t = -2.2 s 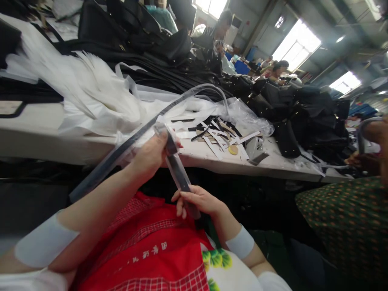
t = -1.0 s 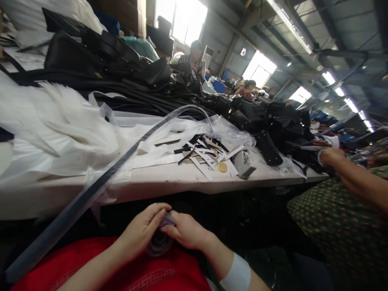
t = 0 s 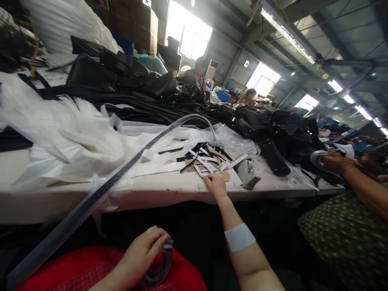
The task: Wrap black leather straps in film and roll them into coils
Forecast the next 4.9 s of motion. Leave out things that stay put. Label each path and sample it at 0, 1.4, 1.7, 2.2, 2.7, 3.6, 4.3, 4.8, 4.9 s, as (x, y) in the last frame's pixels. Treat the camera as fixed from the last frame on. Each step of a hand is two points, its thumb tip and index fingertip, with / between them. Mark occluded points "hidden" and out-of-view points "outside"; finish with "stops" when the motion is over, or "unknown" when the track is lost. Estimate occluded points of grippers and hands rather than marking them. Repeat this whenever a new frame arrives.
black leather strap in clear film: (159, 262) (158, 263) (159, 263) (157, 266) (153, 267) (155, 268) (155, 271) stops
tan and white paper strip: hidden (191, 178) (192, 179) (192, 179) (163, 236) (163, 236) (164, 241) (163, 236) (165, 241)
tan paper strip: hidden hidden hidden hidden hidden hidden (168, 235) (142, 233) (156, 219)
left hand: (168, 234)/(169, 245) (166, 236)/(168, 245) (167, 236)/(169, 246) (165, 239)/(170, 246) (160, 232)/(161, 247) (162, 232)/(156, 252) (163, 235)/(159, 258) (160, 239)/(166, 246) (160, 239)/(164, 247)
right hand: (205, 176)/(205, 179) (197, 185)/(197, 185) (198, 185)/(198, 186) (197, 185)/(197, 190) (175, 236)/(167, 235) (181, 241)/(174, 247) (176, 216)/(175, 230) (176, 200)/(178, 212) (185, 189)/(186, 202)

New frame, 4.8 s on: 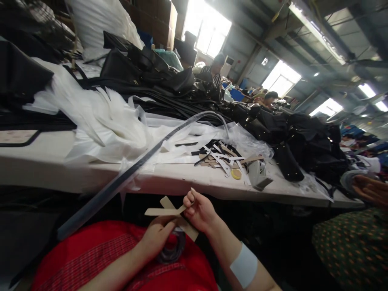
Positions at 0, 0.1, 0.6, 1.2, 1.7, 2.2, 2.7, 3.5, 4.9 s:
black leather strap in clear film: (172, 245) (173, 247) (169, 244) (172, 243) (167, 237) (164, 256) (168, 264) (168, 253) hidden
tan and white paper strip: (179, 218) (181, 223) (176, 216) (190, 230) (178, 237) (171, 236) (175, 237) (175, 230) hidden
tan paper strip: (165, 212) (178, 201) (198, 146) stops
left hand: (178, 220)/(182, 227) (177, 220)/(180, 228) (175, 217)/(169, 230) (177, 215)/(180, 225) (172, 212)/(175, 216) (169, 228)/(170, 237) (176, 247)/(175, 249) (174, 232)/(169, 233) unknown
right hand: (194, 188)/(194, 199) (204, 179)/(203, 190) (201, 183)/(198, 169) (207, 220)/(201, 221) (181, 243)/(178, 241) (174, 231)/(175, 232) (180, 220)/(179, 234) (176, 229)/(173, 236) (276, 170)/(275, 170)

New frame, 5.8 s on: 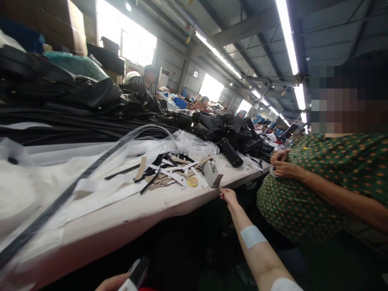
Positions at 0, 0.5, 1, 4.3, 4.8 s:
black leather strap in clear film: (88, 171) (88, 171) (88, 171) hidden (208, 197)
right hand: (218, 183)/(217, 187) (130, 270)/(131, 280) outside (118, 240)/(124, 200) (215, 158)/(208, 169)

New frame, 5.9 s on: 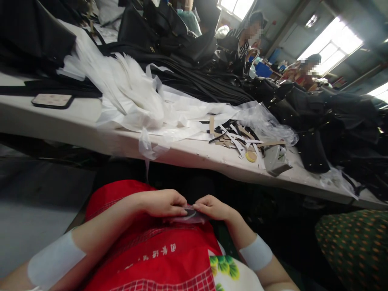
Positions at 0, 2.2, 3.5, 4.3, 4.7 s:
black leather strap in clear film: (190, 214) (206, 183) (188, 161) (208, 176) (192, 165)
left hand: (190, 216)/(178, 219) (198, 188)/(200, 178) (178, 147)/(188, 155) (203, 178)/(195, 187) (184, 148)/(190, 168)
right hand: (193, 206)/(201, 218) (216, 194)/(213, 199) (203, 191)/(202, 187) (229, 184)/(219, 188) (209, 184)/(207, 177)

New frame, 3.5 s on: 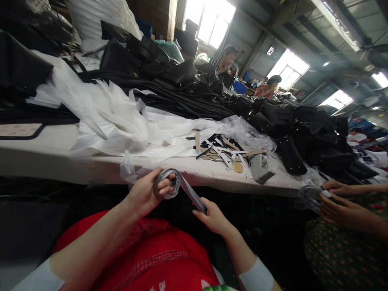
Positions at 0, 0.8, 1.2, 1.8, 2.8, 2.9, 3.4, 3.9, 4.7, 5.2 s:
black leather strap in clear film: (175, 182) (195, 196) (179, 186) (193, 194) (178, 216) (179, 226) (170, 226) (171, 228) (174, 231) (174, 232)
white paper strip: hidden hidden hidden hidden hidden hidden (225, 156) (223, 153) (204, 162) (204, 161)
left hand: (164, 169)/(174, 177) (191, 199)/(183, 210) (169, 170)/(176, 191) (194, 191)/(193, 195) (172, 195)/(179, 200) (179, 203)/(184, 202) (174, 207)/(174, 213) unknown
right hand: (194, 212)/(193, 208) (217, 202)/(208, 207) (199, 203)/(197, 196) (197, 209)/(176, 221) (179, 216)/(178, 213) (175, 230)/(179, 223) (191, 196)/(191, 195) (227, 158)/(226, 159) (206, 170)/(206, 170) (207, 167)/(207, 169)

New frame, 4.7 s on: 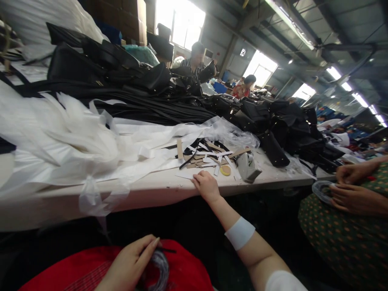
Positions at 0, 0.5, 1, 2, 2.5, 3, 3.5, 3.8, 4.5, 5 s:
black leather strap in clear film: (156, 270) (156, 272) (157, 272) (149, 288) (137, 258) (143, 268) (144, 269) (150, 270) (150, 264) (152, 266)
tan and white paper strip: hidden hidden (187, 170) (178, 177) (156, 231) (156, 266) (153, 251) (157, 236) stops
left hand: (162, 240)/(158, 255) (163, 239)/(159, 256) (161, 241)/(159, 256) (158, 251)/(159, 261) (143, 244)/(145, 233) (144, 238)/(152, 239) (147, 239)/(155, 243) (161, 243)/(163, 245) (155, 236)/(156, 246) (155, 237)/(149, 239)
right hand: (192, 180)/(193, 180) (192, 177)/(193, 179) (194, 173)/(195, 176) (185, 181)/(184, 185) (169, 233)/(165, 231) (161, 267)/(174, 271) (160, 249)/(160, 251) (157, 231)/(163, 234) (157, 226)/(155, 232) (153, 238)/(156, 237)

